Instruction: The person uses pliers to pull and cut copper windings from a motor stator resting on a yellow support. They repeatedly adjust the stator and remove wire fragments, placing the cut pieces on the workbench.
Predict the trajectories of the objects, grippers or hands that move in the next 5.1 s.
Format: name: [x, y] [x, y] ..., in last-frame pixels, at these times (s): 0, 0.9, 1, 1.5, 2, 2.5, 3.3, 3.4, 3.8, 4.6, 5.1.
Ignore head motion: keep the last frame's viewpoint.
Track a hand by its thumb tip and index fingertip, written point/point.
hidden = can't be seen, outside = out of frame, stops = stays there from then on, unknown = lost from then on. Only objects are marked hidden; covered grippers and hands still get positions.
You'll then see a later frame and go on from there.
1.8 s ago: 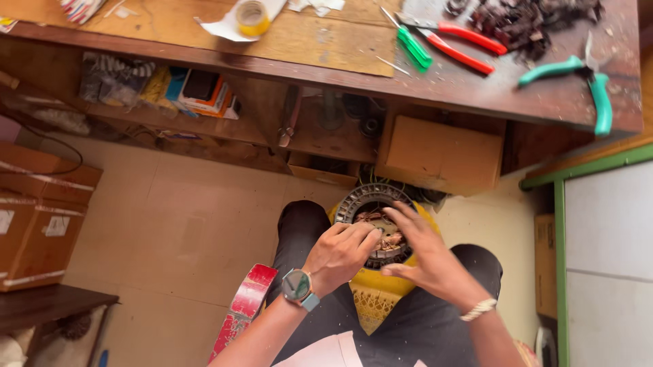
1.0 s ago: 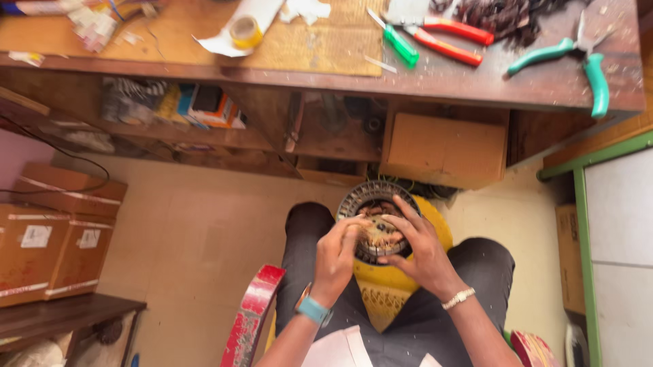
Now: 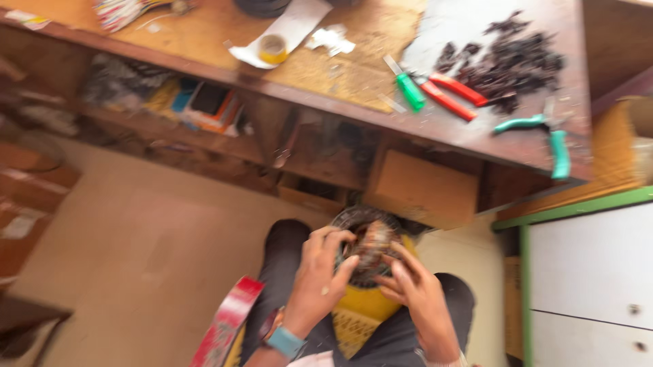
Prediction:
teal-handled needle-nose pliers: [545, 125] [548, 133] [553, 146] [468, 274] [418, 291] [415, 295] [406, 281] [407, 287] [404, 288] [404, 292] [397, 295]
left hand: [353, 258]/[348, 234] [385, 276]/[389, 230] [390, 279]/[390, 232] [367, 292]/[399, 243] [362, 284]/[401, 229] [390, 230]/[385, 211] [391, 206]/[371, 226] [394, 204]/[374, 221] [393, 206]/[375, 220] [391, 205]/[375, 218] [390, 209]/[374, 226]
right hand: [402, 264]/[392, 251] [552, 146]/[561, 114] [559, 170]/[578, 130] [483, 284]/[471, 274] [424, 304]/[421, 283] [421, 309]/[419, 289] [403, 299]/[400, 278] [408, 299]/[406, 276] [399, 301]/[412, 266] [419, 307]/[413, 331] [391, 300]/[397, 297]

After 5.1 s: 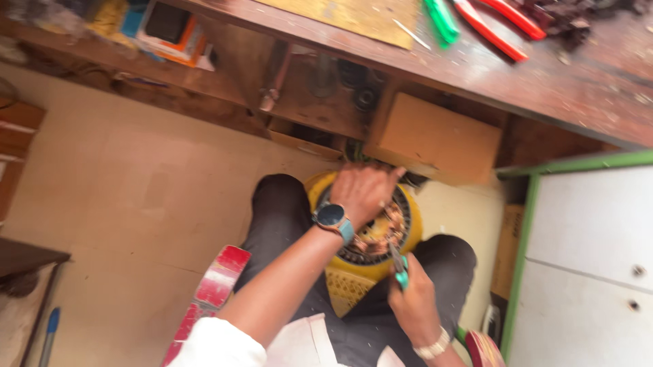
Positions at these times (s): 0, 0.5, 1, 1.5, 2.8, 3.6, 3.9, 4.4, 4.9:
small stator with copper windings: [373, 224] [373, 225] [371, 224] [370, 234] [378, 235] [376, 229] [373, 230] [376, 231] [382, 243]
black slotted stator ring: [367, 219] [366, 220] [365, 219] [365, 225] [367, 226] [366, 223] [364, 226] [364, 227] [375, 243]
teal-handled needle-nose pliers: [400, 268] [398, 278] [397, 276] [400, 274] [404, 287] [400, 281] [392, 285] [434, 288] [648, 88]
curved bundle of copper wire: hidden hidden hidden hidden hidden hidden [371, 252] [414, 260] outside
left hand: [401, 172]/[379, 189] [403, 169]/[382, 185] [402, 170]/[379, 189] [409, 176]/[383, 190] [412, 177]/[384, 196] [413, 179]/[384, 195] [411, 180]/[382, 199] [411, 179]/[385, 195] [415, 224]/[409, 203]
right hand: [392, 270]/[398, 267] [403, 294]/[379, 271] [385, 292]/[388, 301] [396, 275]/[401, 266] [406, 294]/[380, 288] [386, 297]/[381, 275] [375, 291]/[376, 301] [420, 297]/[422, 292] outside

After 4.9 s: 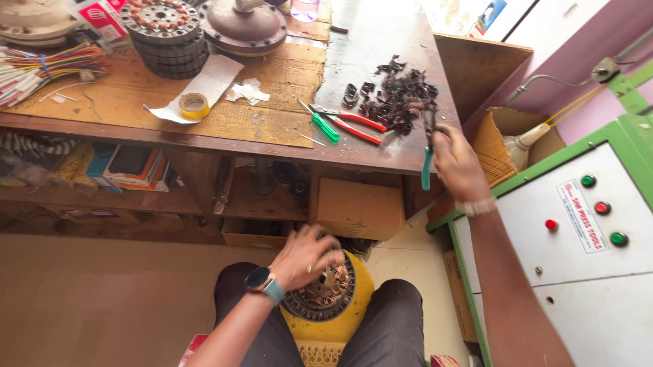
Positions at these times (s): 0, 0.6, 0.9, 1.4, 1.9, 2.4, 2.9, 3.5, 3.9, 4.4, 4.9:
small stator with copper windings: [323, 282] [319, 268] [316, 274] [312, 273] [312, 272] [309, 276] [318, 268] [313, 263] stops
black slotted stator ring: [318, 284] [309, 266] [308, 275] [307, 273] [304, 271] [310, 273] [319, 264] [313, 261] stops
teal-handled needle-nose pliers: [430, 141] [413, 265] [374, 304] [352, 321] [347, 327] [339, 328] [341, 314] [333, 309] [329, 326] [328, 318] [325, 314]
curved bundle of copper wire: [420, 106] [392, 135] stops
left hand: [341, 258]/[336, 246] [321, 303]/[330, 244] [326, 301]/[324, 246] [314, 308]/[330, 247] [312, 303]/[327, 256] [315, 230]/[303, 225] [325, 224]/[314, 231] [315, 221]/[308, 228] [311, 222]/[306, 225] [306, 227]/[304, 229] [308, 218]/[302, 217]
right hand: [435, 135]/[433, 131] [419, 275]/[416, 261] [384, 316]/[378, 300] [362, 330]/[355, 315] [355, 340]/[350, 324] [349, 336]/[343, 326] [347, 324]/[347, 306] [332, 312]/[344, 297] [318, 324]/[323, 321] [310, 329]/[306, 337] [316, 324]/[310, 311]

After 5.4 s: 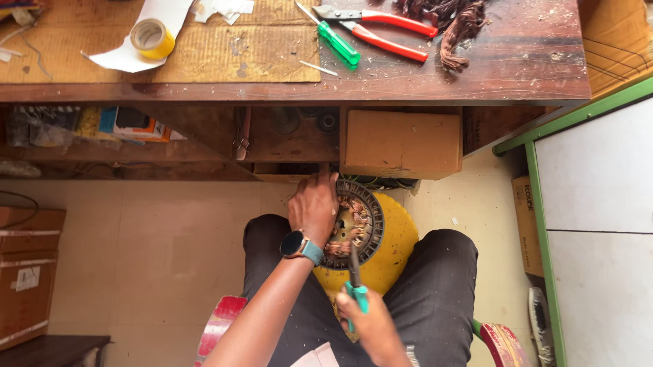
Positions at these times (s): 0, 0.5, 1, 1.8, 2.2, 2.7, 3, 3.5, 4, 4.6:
small stator with copper windings: [344, 226] [354, 229] [349, 237] [331, 232] [337, 240] [333, 230] [334, 236] [331, 234] [332, 235] [333, 228]
black slotted stator ring: [341, 224] [347, 230] [344, 236] [326, 233] [331, 237] [325, 229] stops
teal-handled needle-nose pliers: [356, 285] [378, 285] [372, 285] [364, 276] [368, 273] [362, 268] [365, 270] [366, 260] [369, 262] [467, 174]
clump of copper wire: hidden hidden hidden hidden hidden hidden [341, 248] [341, 242] [344, 241] [459, 139]
left hand: [334, 176]/[325, 167] [380, 220]/[381, 186] [381, 208]/[367, 196] [359, 199]/[345, 187] [361, 202]/[343, 192] [359, 198]/[340, 188] [359, 199]/[339, 189] [353, 193]/[335, 184] [354, 191]/[333, 192] [357, 189]/[335, 193]
right hand: [339, 294]/[344, 299] [372, 304]/[364, 308] [368, 287]/[376, 283] [364, 286]/[352, 295] [361, 273]/[369, 271] [358, 289]/[348, 286] [350, 282]/[356, 291] [358, 271]/[358, 261] [356, 266]/[362, 268] [444, 184]/[448, 176]

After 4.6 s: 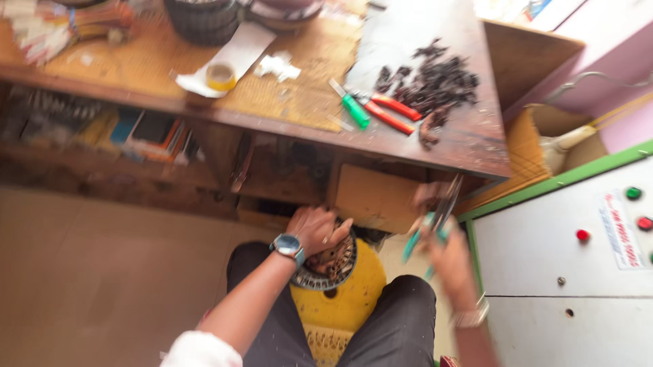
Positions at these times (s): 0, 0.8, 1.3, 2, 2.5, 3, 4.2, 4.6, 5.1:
teal-handled needle-nose pliers: [437, 220] [470, 268] [429, 279] [432, 280] [426, 283] [418, 284] [358, 309] [361, 301] [356, 307]
left hand: [351, 223]/[328, 227] [337, 273]/[347, 229] [331, 280]/[341, 235] [343, 273]/[331, 228] [341, 271]/[327, 254] [335, 243]/[331, 248] [316, 221]/[306, 220] [336, 211]/[321, 218] [343, 224]/[327, 221]
right hand: [421, 226]/[422, 222] [478, 274]/[469, 268] [435, 284]/[434, 267] [440, 292]/[437, 278] [436, 293]/[430, 279] [431, 295]/[424, 280] [367, 323]/[367, 302] [372, 318]/[368, 294] [362, 322]/[360, 295]

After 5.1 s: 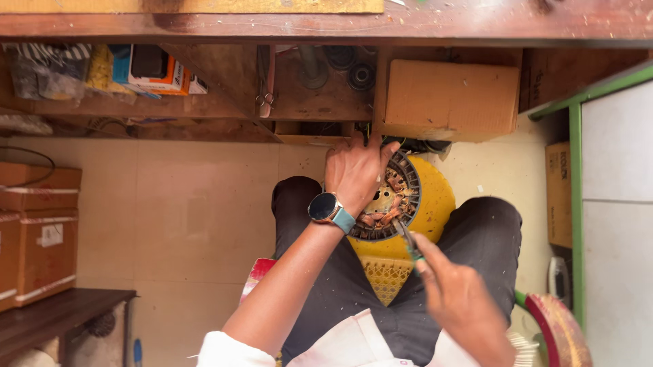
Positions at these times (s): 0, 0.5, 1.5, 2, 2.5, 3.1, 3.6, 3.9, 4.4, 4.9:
black slotted stator ring: [375, 196] [373, 192] [370, 190] [371, 185] [370, 189] stops
teal-handled needle-nose pliers: [412, 248] [407, 241] [403, 236] [406, 240] [403, 246] [402, 247] [393, 240] [399, 241] [392, 249] [462, 209]
tuft of copper wire strands: hidden hidden hidden hidden hidden [377, 216] [369, 215] [376, 213] [372, 216] [461, 168]
left hand: [395, 146]/[374, 141] [390, 140]/[375, 143] [379, 133]/[363, 140] [380, 132]/[366, 149] [378, 135]/[363, 143] [377, 132]/[359, 140] [378, 135]/[360, 145] [378, 132]/[360, 141] [376, 135]/[360, 144] [378, 132]/[365, 145]
right hand: [419, 267]/[417, 234] [413, 257]/[418, 236] [394, 239]/[400, 231] [408, 257]/[389, 246] [388, 254]/[392, 263] [397, 265]/[383, 264] [383, 245]/[390, 245] [386, 254]/[380, 243] [374, 252]/[378, 261] [453, 210]/[456, 207]

